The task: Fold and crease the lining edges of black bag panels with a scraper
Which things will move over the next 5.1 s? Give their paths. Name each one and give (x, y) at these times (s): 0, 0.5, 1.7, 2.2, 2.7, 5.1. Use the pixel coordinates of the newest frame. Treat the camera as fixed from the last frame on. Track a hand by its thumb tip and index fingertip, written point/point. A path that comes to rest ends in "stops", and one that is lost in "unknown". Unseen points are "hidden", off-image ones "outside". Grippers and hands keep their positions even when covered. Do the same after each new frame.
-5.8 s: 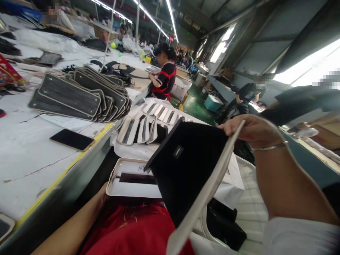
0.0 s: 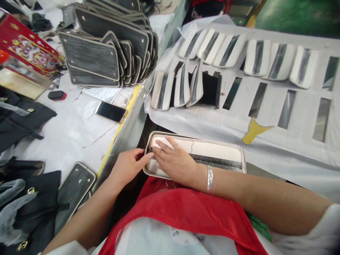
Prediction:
left hand: (149, 154)/(148, 157) (147, 151)/(145, 160) (150, 152)/(151, 155) (149, 150)/(150, 155) (150, 150)/(148, 152) (231, 185)/(239, 167)

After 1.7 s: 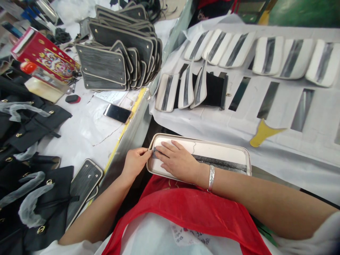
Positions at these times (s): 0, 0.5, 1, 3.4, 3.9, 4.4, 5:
black lining insert with white, gray-striped base: (199, 159) (198, 158) (198, 158) (189, 160) (187, 160) (185, 159) (184, 158)
black bag shell with beige rim: (199, 161) (198, 161) (198, 160) (189, 161) (186, 163) (184, 162) (183, 161)
left hand: (152, 151)/(153, 154) (151, 149)/(152, 154) (152, 149)/(150, 151) (232, 188)/(241, 170) (231, 187)/(240, 170) stops

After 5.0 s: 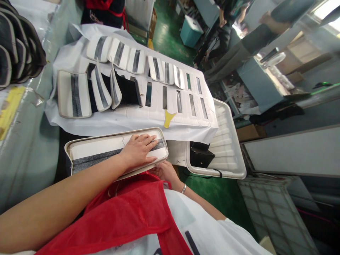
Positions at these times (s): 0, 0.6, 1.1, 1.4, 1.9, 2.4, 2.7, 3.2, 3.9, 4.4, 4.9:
black lining insert with white, gray-striped base: (117, 154) (117, 155) (117, 155) (118, 156) (118, 156) (117, 156) (117, 157) (117, 156) (116, 156) (126, 154) (124, 153)
black bag shell with beige rim: (117, 157) (117, 158) (118, 157) (118, 158) (118, 158) (117, 158) (117, 159) (118, 158) (116, 157) (127, 156) (124, 155)
left hand: (156, 157)/(158, 142) (155, 157)/(158, 143) (155, 157)/(158, 143) (156, 158)/(158, 143) (156, 157)/(158, 143) (156, 157)/(157, 142) (156, 157)/(158, 143) (156, 157)/(158, 143) (157, 156)/(159, 141) (152, 149)/(153, 131) (62, 165)/(54, 170)
right hand: (155, 165)/(153, 160) (159, 167)/(158, 169) (164, 145)/(165, 153) (162, 142)/(166, 150) (165, 142)/(169, 147) (163, 146)/(168, 148) (164, 138)/(167, 146) (161, 141)/(169, 146) (160, 142)/(168, 146) (156, 144)/(165, 147) (157, 142)/(165, 147)

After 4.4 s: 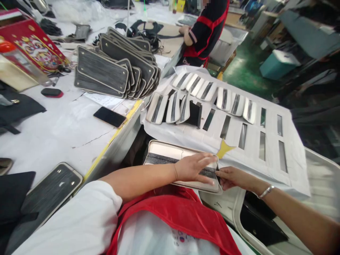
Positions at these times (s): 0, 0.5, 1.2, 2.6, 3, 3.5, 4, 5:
left hand: (215, 175)/(216, 158) (146, 153)/(139, 154) (167, 150)/(173, 140) (180, 151)/(182, 152) (176, 155)/(183, 151) (193, 155)/(192, 154) (200, 156)/(200, 157) (159, 143)/(163, 143)
right hand: (212, 172)/(219, 179) (212, 170)/(218, 179) (206, 165)/(205, 161) (190, 154)/(188, 153) (193, 158)/(189, 154) (205, 157)/(200, 155) (213, 158)/(208, 158) (173, 147)/(171, 147)

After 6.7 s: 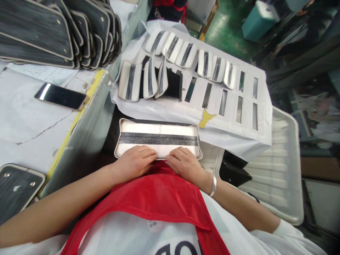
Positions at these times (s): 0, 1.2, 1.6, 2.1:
left hand: (154, 164)/(157, 158) (154, 155)/(153, 158) (156, 152)/(160, 149) (161, 163)/(164, 161)
right hand: (167, 161)/(168, 162) (165, 154)/(167, 158) (167, 153)/(171, 148) (179, 155)/(180, 159)

